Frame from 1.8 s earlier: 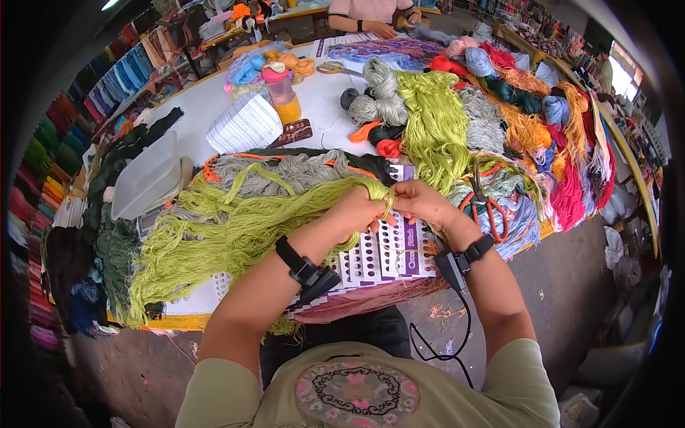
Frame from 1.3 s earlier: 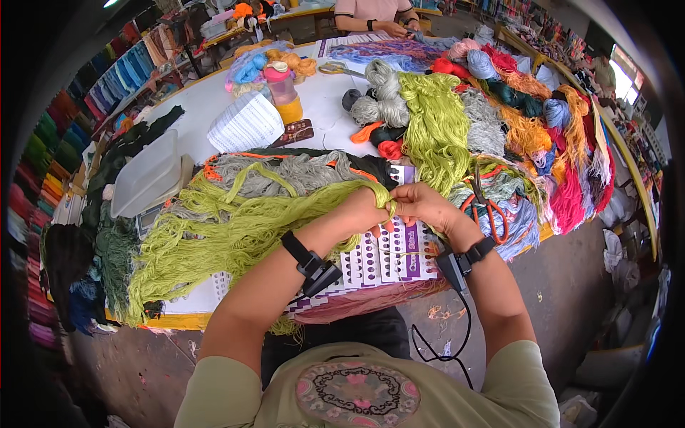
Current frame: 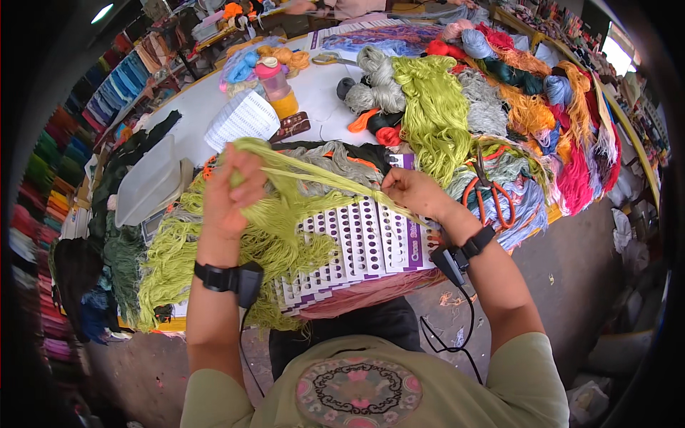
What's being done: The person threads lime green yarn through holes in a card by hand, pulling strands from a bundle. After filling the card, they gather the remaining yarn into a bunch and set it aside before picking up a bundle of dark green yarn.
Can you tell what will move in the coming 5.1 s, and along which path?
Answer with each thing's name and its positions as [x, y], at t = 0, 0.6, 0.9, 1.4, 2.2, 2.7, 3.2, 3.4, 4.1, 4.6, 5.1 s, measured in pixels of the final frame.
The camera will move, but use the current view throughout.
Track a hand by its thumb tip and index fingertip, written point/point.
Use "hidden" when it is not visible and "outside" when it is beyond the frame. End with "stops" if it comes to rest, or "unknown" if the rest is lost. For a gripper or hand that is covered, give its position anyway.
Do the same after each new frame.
lime green yarn bundle: [272, 219] [243, 236] [233, 249] [239, 261] [256, 266] [231, 270] [261, 240] [259, 242] [265, 245] [265, 245] [273, 240]
lime green yarn strands: [326, 180] [274, 185] [288, 196] [299, 200] hidden hidden hidden hidden hidden hidden hidden
white and purple thread card: hidden hidden hidden hidden [407, 224] [404, 223] [403, 187] stops
left hand: [226, 146]/[238, 164] [155, 163]/[163, 168] [153, 182]/[167, 189] [174, 246]/[184, 259] [210, 251]/[223, 262] [172, 241]/[187, 241] [298, 200]/[337, 186] [296, 203]/[332, 191] [331, 215]/[344, 205] [286, 209]/[335, 192] [335, 231]/[346, 200]
right hand: [385, 194]/[388, 192] [384, 194]/[386, 194] [385, 193]/[387, 194] [388, 195]/[390, 194] [405, 174]/[404, 176] [401, 177]/[400, 178] [333, 225]/[330, 224] [340, 222]/[338, 227] [343, 220]/[340, 219] [357, 208]/[348, 212] [341, 222]/[336, 220]

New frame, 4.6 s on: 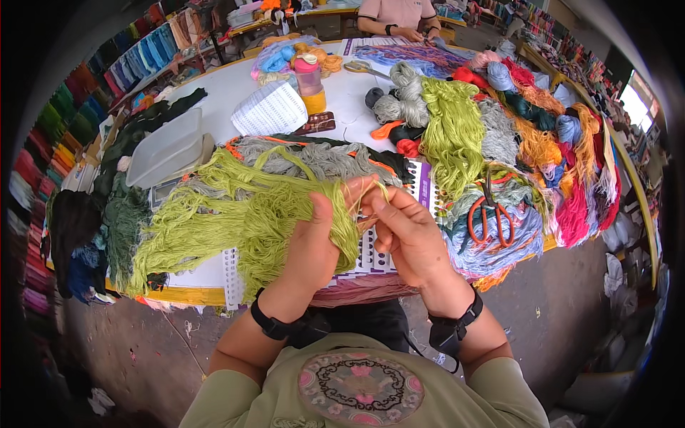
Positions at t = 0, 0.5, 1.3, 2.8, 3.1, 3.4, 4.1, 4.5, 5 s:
left hand: [320, 188]/[365, 182] [361, 216]/[372, 192] [340, 197]/[371, 195] [362, 212]/[367, 198] [359, 212]/[368, 200] [354, 209]/[366, 200] [360, 210]/[368, 199] [361, 212]/[370, 202] [355, 215]/[366, 205]
right hand: [383, 199]/[373, 203] [366, 210]/[360, 208] [361, 224]/[358, 213] [378, 216]/[369, 206] [378, 219]/[369, 211] [371, 226]/[365, 212] [379, 217]/[373, 214] [374, 221]/[366, 214] [366, 228]/[360, 216]

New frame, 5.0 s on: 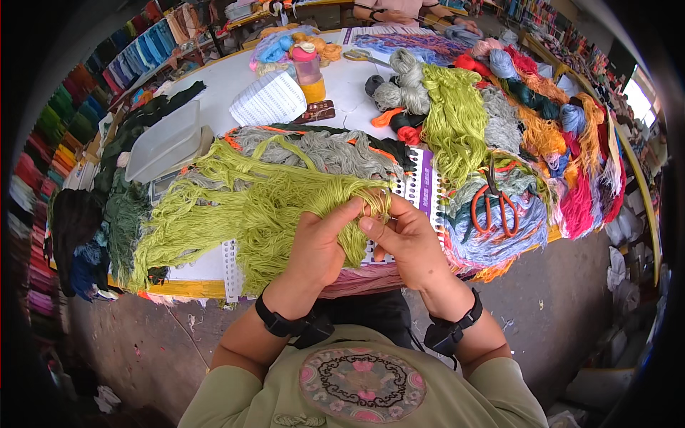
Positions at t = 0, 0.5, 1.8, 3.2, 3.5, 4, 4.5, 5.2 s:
lime green yarn bundle: [294, 209] [295, 209] [296, 213] [288, 222] stops
left hand: [354, 203]/[366, 193] [355, 201]/[367, 190] [353, 207]/[362, 198] [341, 201]/[357, 201] [361, 215]/[369, 206] [350, 202]/[368, 195] [348, 204]/[365, 197] [359, 213]/[373, 203]
right hand: [366, 216]/[360, 204] [388, 201]/[379, 198] [378, 213]/[373, 212] [375, 213]/[367, 212] [370, 226]/[357, 224] [387, 210]/[371, 207] [387, 208]/[379, 207] [365, 220]/[362, 208]

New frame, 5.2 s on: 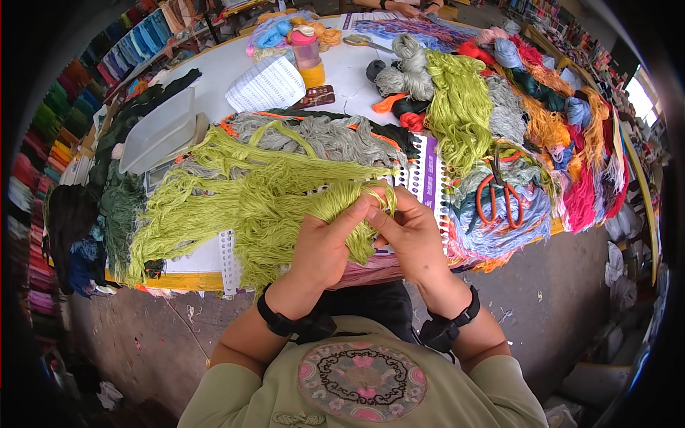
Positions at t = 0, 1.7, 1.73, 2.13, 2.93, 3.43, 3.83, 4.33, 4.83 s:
lime green yarn bundle: [291, 216] [292, 217] [292, 217] [294, 218] [289, 201] [229, 215] [320, 166] stops
lime green yarn strands: hidden hidden hidden hidden [470, 215] [487, 292] [443, 203] [457, 209] [458, 207]
white and purple thread card: [427, 180] [427, 180] [427, 180] [427, 180] [427, 180] [427, 180] [427, 180] [437, 198] [437, 198]
left hand: [362, 202]/[377, 191] [363, 202]/[384, 192] [364, 203]/[384, 193] [365, 205]/[385, 193] [201, 138]/[211, 144] [112, 103]/[128, 88] [400, 158]/[398, 164] [413, 167]/[412, 171] [418, 170]/[417, 176]
right hand: [368, 210]/[365, 197] [376, 210]/[371, 197] [376, 211]/[370, 198] [379, 211]/[372, 197] [548, 225]/[540, 218] [600, 252]/[597, 249] [435, 159]/[432, 164] [422, 168]/[417, 161] [421, 169]/[411, 159]

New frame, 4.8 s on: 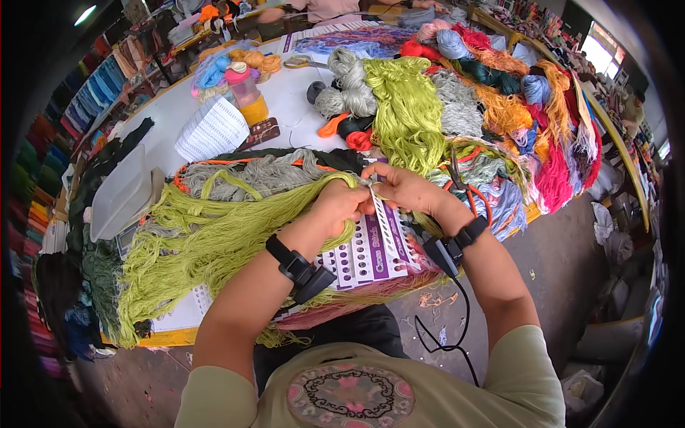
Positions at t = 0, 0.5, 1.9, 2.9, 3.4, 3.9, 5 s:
lime green yarn bundle: [276, 211] [276, 212] [283, 214] [289, 212] [287, 216] [273, 210] [281, 242]
lime green yarn strands: [420, 220] [421, 216] [381, 191] [384, 188] [404, 202] [382, 201] [349, 198]
left hand: [372, 192]/[372, 197] [370, 192]/[371, 200] [377, 194]/[383, 193] [381, 192]/[384, 200] [382, 201]/[384, 204] [347, 187]/[342, 188] [255, 167]/[277, 174]

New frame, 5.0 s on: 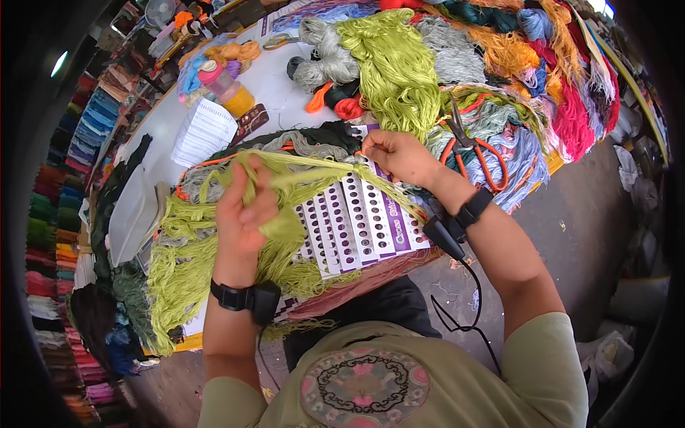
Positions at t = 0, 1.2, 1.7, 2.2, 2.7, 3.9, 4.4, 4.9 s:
lime green yarn bundle: [273, 235] [239, 234] [216, 261] [176, 291] [187, 312] [182, 324] [217, 340] [198, 329]
lime green yarn strands: [348, 171] [297, 181] [253, 183] [265, 177] hidden hidden hidden hidden
white and purple thread card: [390, 203] [391, 202] [393, 197] [391, 190] [375, 174] stops
left hand: [232, 165]/[255, 167] [160, 235]/[161, 203] [125, 197]/[132, 191] [51, 279]/[54, 266] [176, 349]/[215, 353] [216, 394]/[232, 366] [205, 355]/[212, 340] [195, 348]/[192, 340]
right hand: [370, 153]/[368, 157] [367, 151]/[367, 157] [369, 152]/[368, 157] [369, 151]/[370, 156] [250, 316]/[198, 278] [182, 288]/[172, 276] [209, 327]/[206, 318] [192, 319]/[193, 292]

